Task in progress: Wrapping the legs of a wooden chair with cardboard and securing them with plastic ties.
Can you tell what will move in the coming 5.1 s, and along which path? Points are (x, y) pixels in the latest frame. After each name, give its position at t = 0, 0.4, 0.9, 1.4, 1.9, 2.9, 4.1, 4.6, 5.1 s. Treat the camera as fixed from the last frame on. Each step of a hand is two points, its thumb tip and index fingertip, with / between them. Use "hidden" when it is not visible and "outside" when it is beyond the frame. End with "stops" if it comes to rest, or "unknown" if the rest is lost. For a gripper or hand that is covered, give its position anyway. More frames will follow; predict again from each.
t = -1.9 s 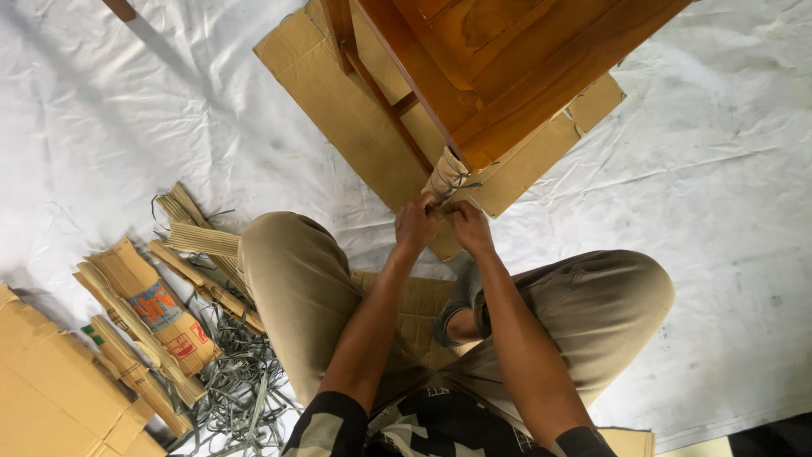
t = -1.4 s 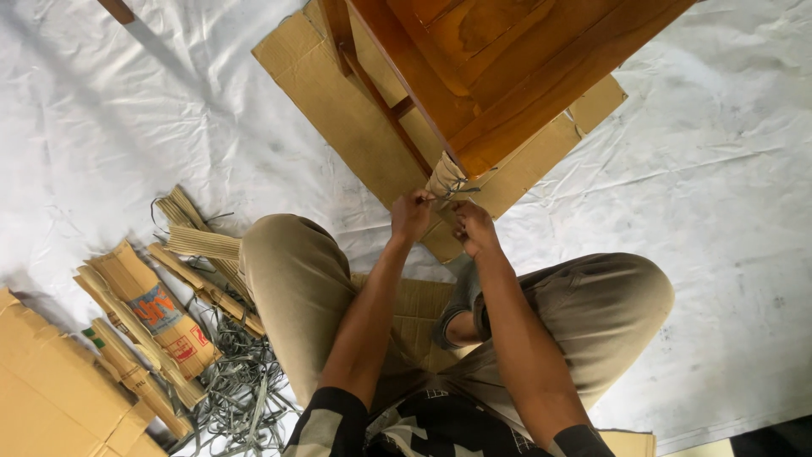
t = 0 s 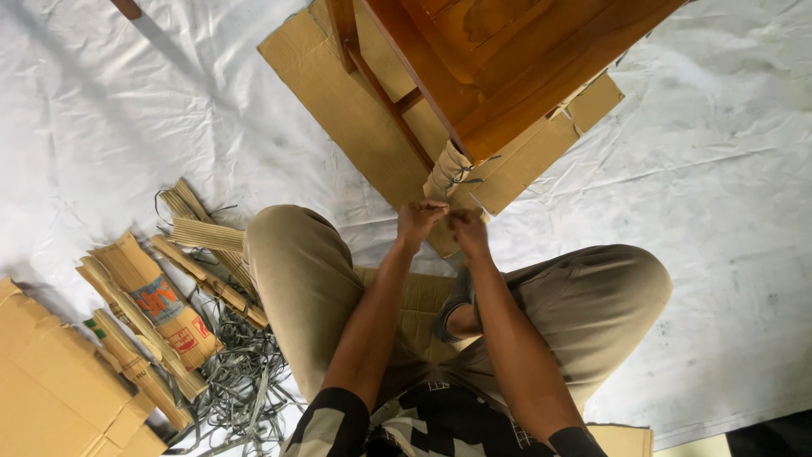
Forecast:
dark plastic tie: (448, 208) (449, 200) (447, 201) (446, 199) stops
left hand: (449, 212)/(450, 205) (450, 216)/(449, 209) (444, 216)/(442, 211) (439, 199)/(442, 205) (444, 198)/(444, 202) (445, 207)/(443, 200) (444, 202)/(441, 202) (446, 204)/(441, 203) (440, 219)/(436, 215)
right hand: (448, 216)/(450, 212) (450, 200)/(454, 202) (450, 204)/(446, 199) (447, 204)/(447, 201) (452, 201)/(457, 198) (449, 205)/(447, 201) (459, 196)/(461, 202) (467, 192)/(465, 199) (480, 204)/(464, 207)

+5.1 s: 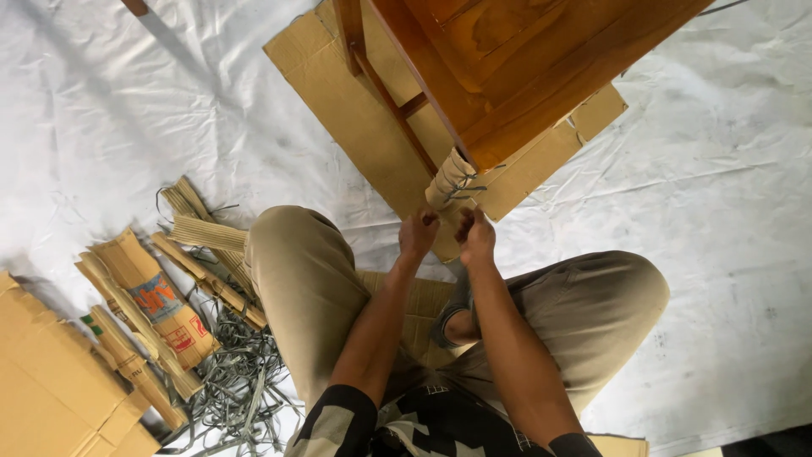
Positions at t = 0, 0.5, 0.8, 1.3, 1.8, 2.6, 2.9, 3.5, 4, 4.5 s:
dark plastic tie: (450, 198) (461, 184) stops
dark plastic tie: hidden hidden hidden hidden hidden (267, 310) (258, 289) (290, 271) (314, 252) (330, 262)
left hand: (438, 222)/(434, 218) (396, 238)/(393, 235) (352, 260)/(351, 259) (314, 296)/(313, 296) (284, 308)/(256, 310) (269, 310)/(258, 306) (263, 288)/(253, 283) (275, 267)/(270, 258) (320, 253)/(318, 253) (284, 252)/(291, 253)
right hand: (478, 207)/(462, 210) (418, 225)/(411, 233) (368, 243)/(367, 251) (333, 282)/(338, 288) (337, 286)/(341, 287) (335, 287)/(338, 288) (317, 271)/(318, 273) (292, 285)/(291, 281) (318, 255)/(322, 260) (345, 261)/(351, 265)

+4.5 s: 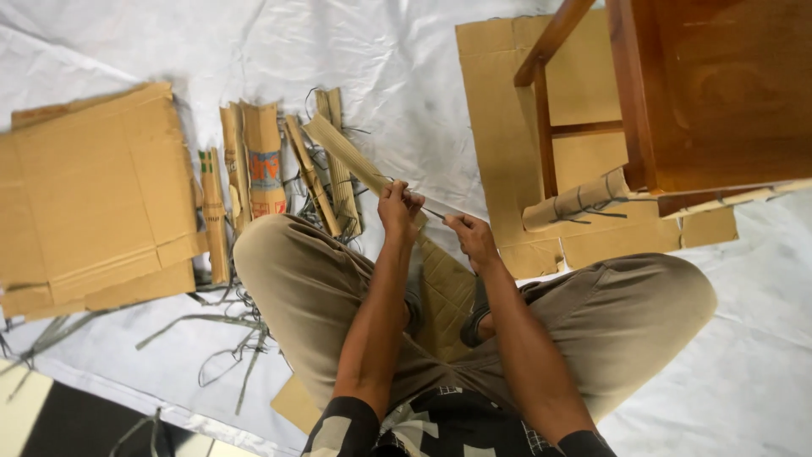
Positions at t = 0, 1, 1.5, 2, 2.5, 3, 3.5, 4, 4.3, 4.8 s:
dark plastic tie: (430, 211) (527, 266) (532, 254) (545, 275) (552, 231) (544, 232) (538, 251) stops
left hand: (397, 180)/(403, 184) (530, 236)/(532, 241) (523, 225)/(521, 228) (537, 227)/(533, 228) (540, 233)/(551, 210) (545, 232)/(545, 227) (527, 250)/(522, 246) (534, 249)/(528, 247) (533, 254)/(530, 252) (534, 257)/(530, 258)
right hand: (446, 217)/(447, 223) (530, 267)/(528, 268) (539, 265)/(536, 270) (569, 295)/(562, 299) (608, 258)/(602, 260) (586, 259)/(583, 263) (549, 270)/(549, 272) (525, 267)/(520, 267) (513, 269)/(507, 269) (515, 270)/(508, 273)

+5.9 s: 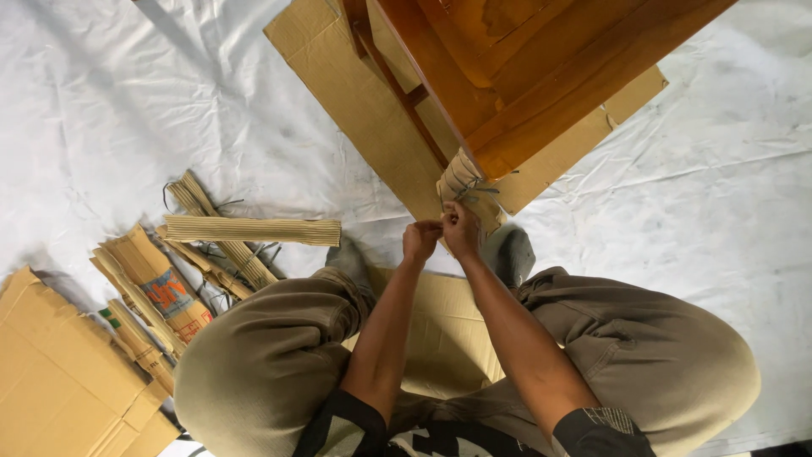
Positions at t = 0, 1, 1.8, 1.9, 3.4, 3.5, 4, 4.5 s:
left hand: (442, 232)/(442, 226) (442, 216)/(435, 219) (441, 203)/(439, 214) (445, 220)/(446, 214) (422, 210)/(420, 211) (421, 208)/(419, 208) (421, 208)/(417, 209) (422, 201)/(418, 202)
right hand: (442, 214)/(444, 205) (445, 223)/(446, 225) (450, 221)/(448, 224) (447, 222)/(448, 221) (463, 215)/(460, 211) (463, 214)/(458, 211) (463, 220)/(460, 222) (468, 222)/(466, 220)

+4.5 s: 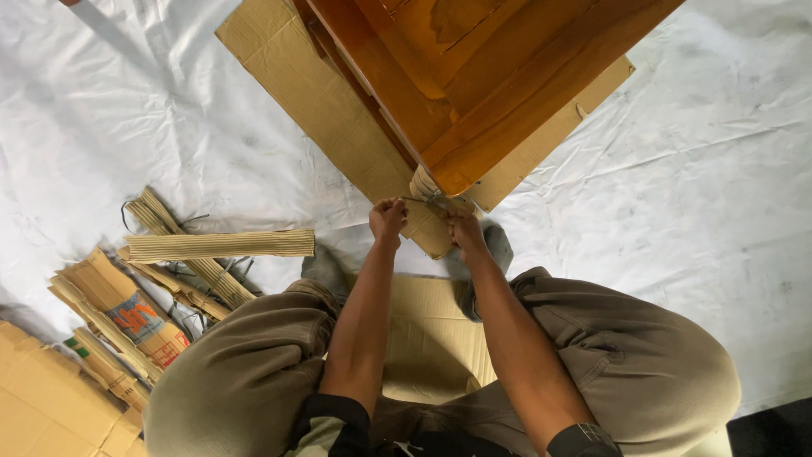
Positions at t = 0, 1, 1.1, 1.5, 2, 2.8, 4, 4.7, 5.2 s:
left hand: (402, 200)/(398, 201) (430, 214)/(424, 208) (430, 216)/(427, 214) (433, 223)/(429, 221) (435, 232)/(433, 224) (412, 202)/(426, 213) (427, 211)/(428, 213) (423, 222)/(423, 217) (421, 222)/(419, 218)
right hand: (450, 218)/(448, 216) (433, 230)/(428, 229) (433, 231)/(428, 231) (443, 229)/(443, 228) (428, 216)/(431, 212) (432, 215)/(427, 210) (435, 216)/(429, 210) (433, 221)/(439, 222) (437, 220)/(440, 216)

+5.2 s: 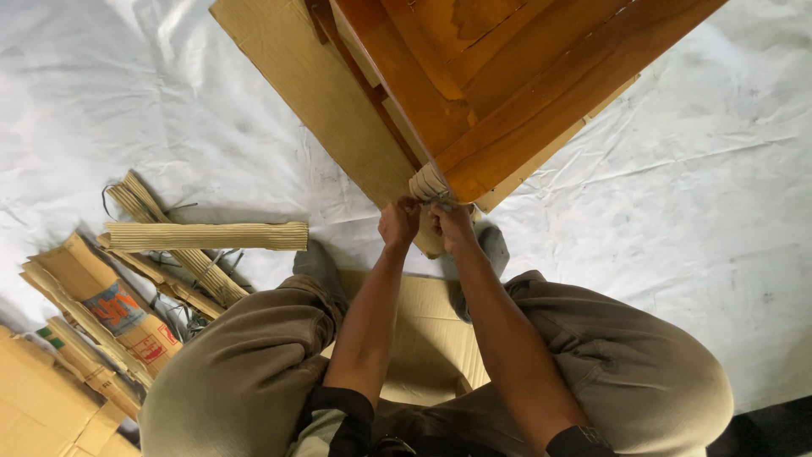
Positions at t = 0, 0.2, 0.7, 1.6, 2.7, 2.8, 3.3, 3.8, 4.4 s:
wooden chair: (495, 70) (495, 70) (495, 70) (495, 70) (525, 16) (534, 14) outside outside outside
dark plastic tie: (428, 202) (427, 202) (429, 197) (439, 184) (505, 174) stops
left hand: (416, 208)/(415, 204) (419, 207)/(417, 203) (419, 202)/(416, 200) (407, 180)/(405, 169) outside outside/(369, 2) outside outside outside
right hand: (432, 206)/(436, 202) (431, 204)/(433, 203) (440, 196)/(437, 200) (477, 175)/(474, 183) (578, 101)/(618, 67) (601, 99)/(636, 52) (700, 45)/(705, 3) (695, 48)/(720, 6) (695, 42)/outside

